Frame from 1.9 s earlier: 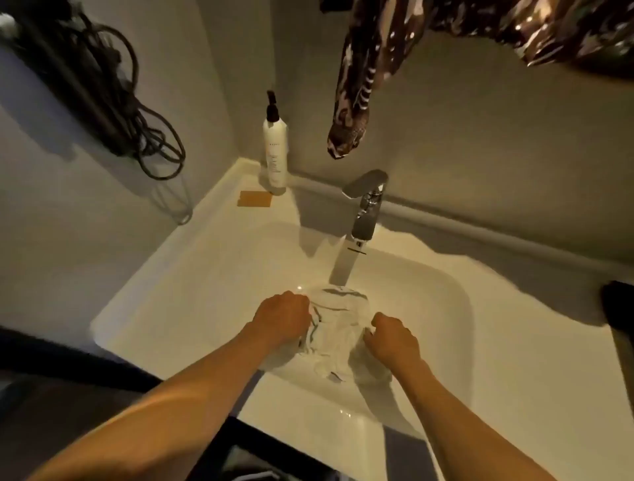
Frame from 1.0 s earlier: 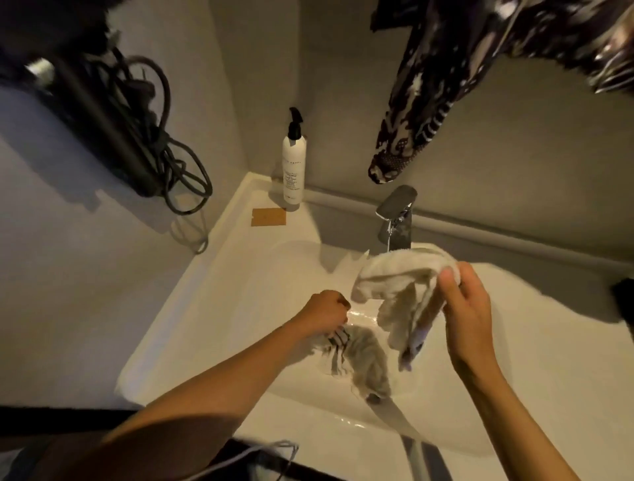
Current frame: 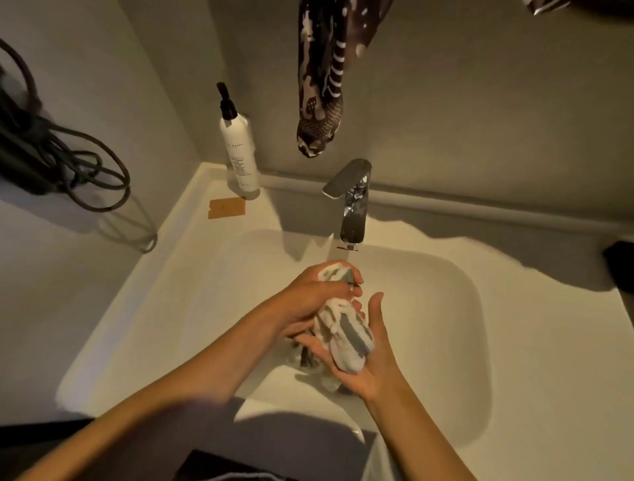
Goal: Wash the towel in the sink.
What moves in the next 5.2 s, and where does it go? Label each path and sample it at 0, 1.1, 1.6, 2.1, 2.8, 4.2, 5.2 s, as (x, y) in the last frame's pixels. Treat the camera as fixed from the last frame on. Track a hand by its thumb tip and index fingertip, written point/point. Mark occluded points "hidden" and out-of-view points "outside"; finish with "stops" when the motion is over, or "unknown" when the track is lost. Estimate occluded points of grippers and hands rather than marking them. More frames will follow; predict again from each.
white towel with gray stripes: (343, 322) (328, 331) (333, 343) (344, 333) (339, 321) (318, 327) (338, 323)
left hand: (356, 297)/(361, 285) (325, 308)/(327, 305) (299, 316)/(303, 303) (330, 306)/(340, 301) (347, 270)/(345, 278) (329, 317)/(329, 311) (364, 296)/(344, 286)
right hand: (361, 289)/(306, 298) (313, 345)/(330, 327) (342, 324)/(343, 322) (363, 294)/(350, 306) (361, 305)/(330, 334) (308, 344)/(314, 338) (323, 353)/(304, 336)

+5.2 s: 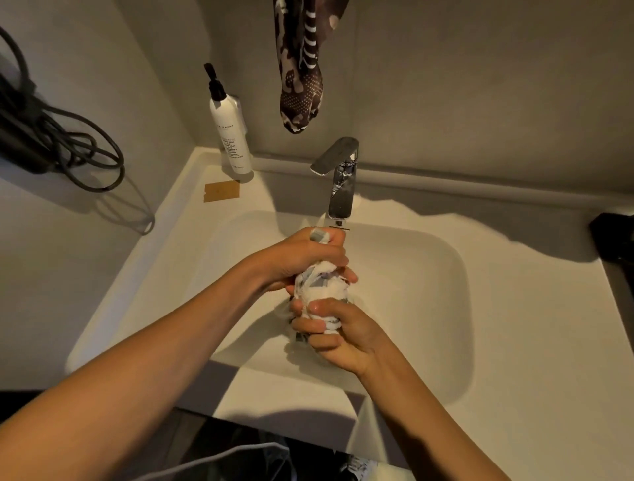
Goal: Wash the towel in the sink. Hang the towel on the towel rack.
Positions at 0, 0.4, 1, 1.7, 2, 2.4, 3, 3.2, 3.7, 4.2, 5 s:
white towel with gray stripes: (321, 286) (324, 283) (326, 299) (362, 268) (373, 240) (422, 221) (522, 239) (380, 276) (390, 264) (405, 232) (450, 151)
left hand: (348, 263)/(327, 252) (342, 259)/(329, 251) (336, 267)/(334, 272) (345, 261)/(341, 277) (318, 219)/(341, 225) outside/(411, 67) unknown
right hand: (305, 310)/(290, 299) (301, 306)/(306, 304) (309, 311)/(311, 312) (347, 273)/(339, 272) (394, 266)/(372, 255) (425, 256)/(437, 194) unknown

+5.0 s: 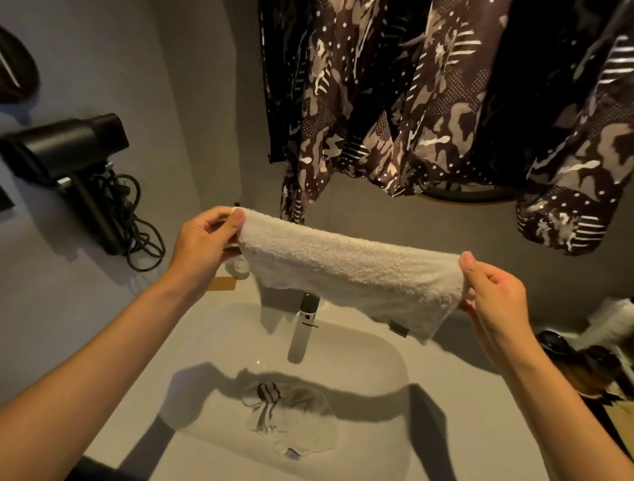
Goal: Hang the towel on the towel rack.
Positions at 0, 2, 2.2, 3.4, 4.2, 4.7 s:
white towel with gray stripes: (352, 273) outside outside outside outside outside
left hand: (240, 211)/(251, 215) outside outside outside outside outside
right hand: (462, 249)/(447, 276) outside outside outside outside outside

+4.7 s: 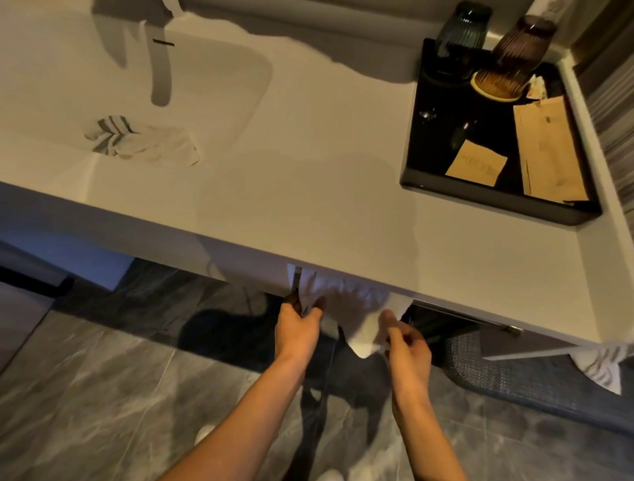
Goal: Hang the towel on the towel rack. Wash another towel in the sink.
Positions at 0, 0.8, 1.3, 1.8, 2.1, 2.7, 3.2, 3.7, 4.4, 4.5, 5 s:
white towel with gray stripes: (355, 309) (359, 301) (287, 310) hidden hidden hidden hidden hidden hidden hidden hidden
white towel with gray stripes: (144, 141) (144, 141) (144, 141) (144, 141) (127, 137) (69, 36) (59, 36) (55, 29) (86, 52) (95, 62) (100, 68)
left hand: (324, 300)/(312, 299) (330, 325)/(332, 292) (189, 242)/(230, 216) (45, 106)/(62, 125) (58, 123)/(76, 136) (33, 54)/(65, 103) outside outside (92, 13)/outside (100, 26)/(76, 6) (95, 79)/(96, 81)
right hand: (386, 314)/(386, 326) (379, 346)/(375, 341) (278, 197)/(274, 162) (123, 108)/(136, 106) (111, 134)/(129, 124) outside outside outside (14, 23)/(16, 19) (29, 35)/(30, 35) (53, 93)/(70, 109)

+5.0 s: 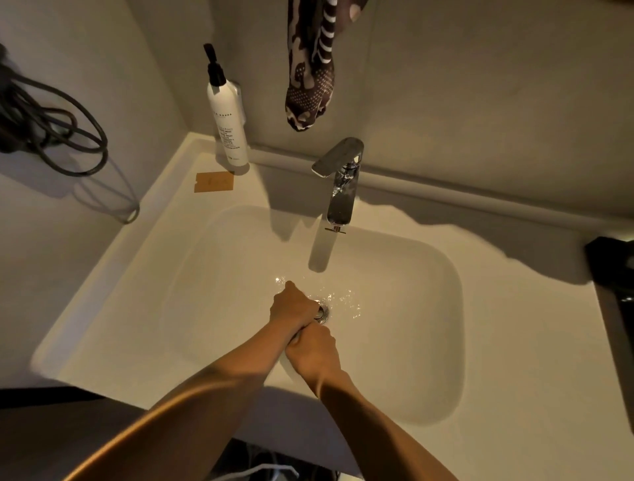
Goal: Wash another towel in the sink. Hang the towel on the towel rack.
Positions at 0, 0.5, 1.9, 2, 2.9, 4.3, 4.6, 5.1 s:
white towel with gray stripes: (323, 304) (333, 315) (300, 335) (298, 337) (335, 257) (372, 231) (387, 278) (374, 256)
left hand: (311, 305)/(305, 300) (340, 255)/(340, 274) (310, 306)/(308, 312) (312, 306)/(307, 312) (341, 245)/(336, 251) (367, 32)/(419, 83) (328, 229)/(368, 256) (339, 240)/(340, 218)
right hand: (289, 335)/(290, 334) (335, 297)/(292, 313) (287, 343)/(288, 337) (288, 345)/(288, 336) (347, 280)/(350, 266) (387, 153)/(368, 172) (414, 128)/(418, 171) (488, 220)/(416, 233)

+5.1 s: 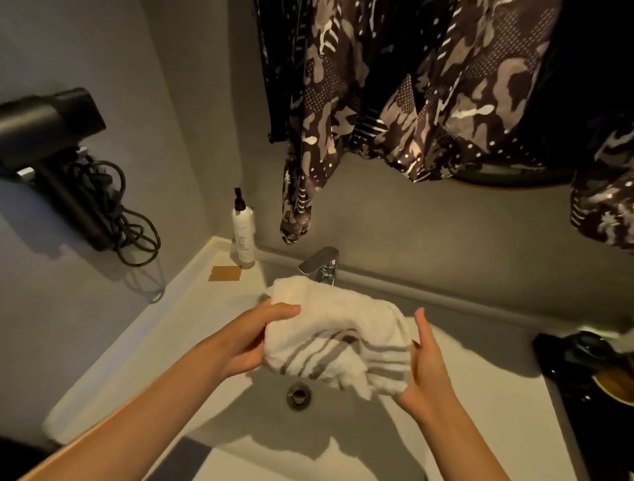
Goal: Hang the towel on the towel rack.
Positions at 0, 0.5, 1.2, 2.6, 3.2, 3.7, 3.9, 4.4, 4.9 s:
white towel with gray stripes: (339, 335) (334, 330) (333, 325) (348, 288) (339, 371) (362, 379) (371, 362) (351, 383) (352, 421)
left hand: (304, 317)/(309, 303) (283, 309)/(289, 286) (256, 274)/(250, 266) (344, 211)/(348, 215) (318, 343)/(327, 360) (330, 341)/(365, 385) (342, 324)/(374, 350) (338, 358)/(337, 351) (325, 391)/(329, 384)
right hand: (405, 308)/(363, 317) (391, 315)/(368, 340) (420, 330)/(406, 331) (423, 356)/(429, 360) (342, 310)/(330, 317) (391, 318)/(377, 317) (400, 314)/(377, 317) (381, 359)/(381, 360) (394, 393)/(393, 392)

